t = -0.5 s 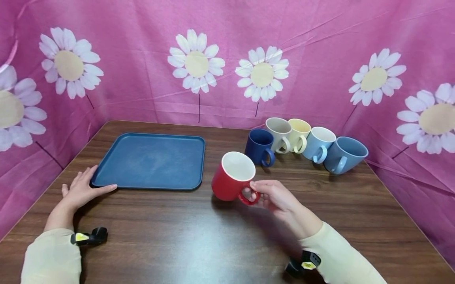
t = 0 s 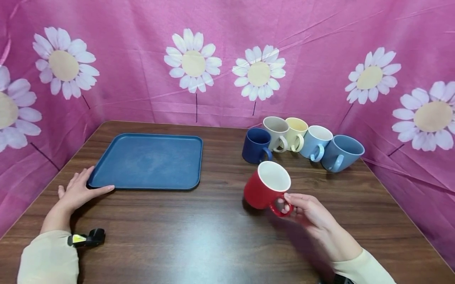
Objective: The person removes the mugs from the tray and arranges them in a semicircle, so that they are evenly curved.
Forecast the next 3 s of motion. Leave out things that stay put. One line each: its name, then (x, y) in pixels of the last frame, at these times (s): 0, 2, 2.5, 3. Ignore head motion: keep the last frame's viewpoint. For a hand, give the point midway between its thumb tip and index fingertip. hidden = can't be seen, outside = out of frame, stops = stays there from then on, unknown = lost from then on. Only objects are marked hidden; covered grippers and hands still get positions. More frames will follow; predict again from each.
red mug with white interior: (267, 185) hidden (362, 178) hidden

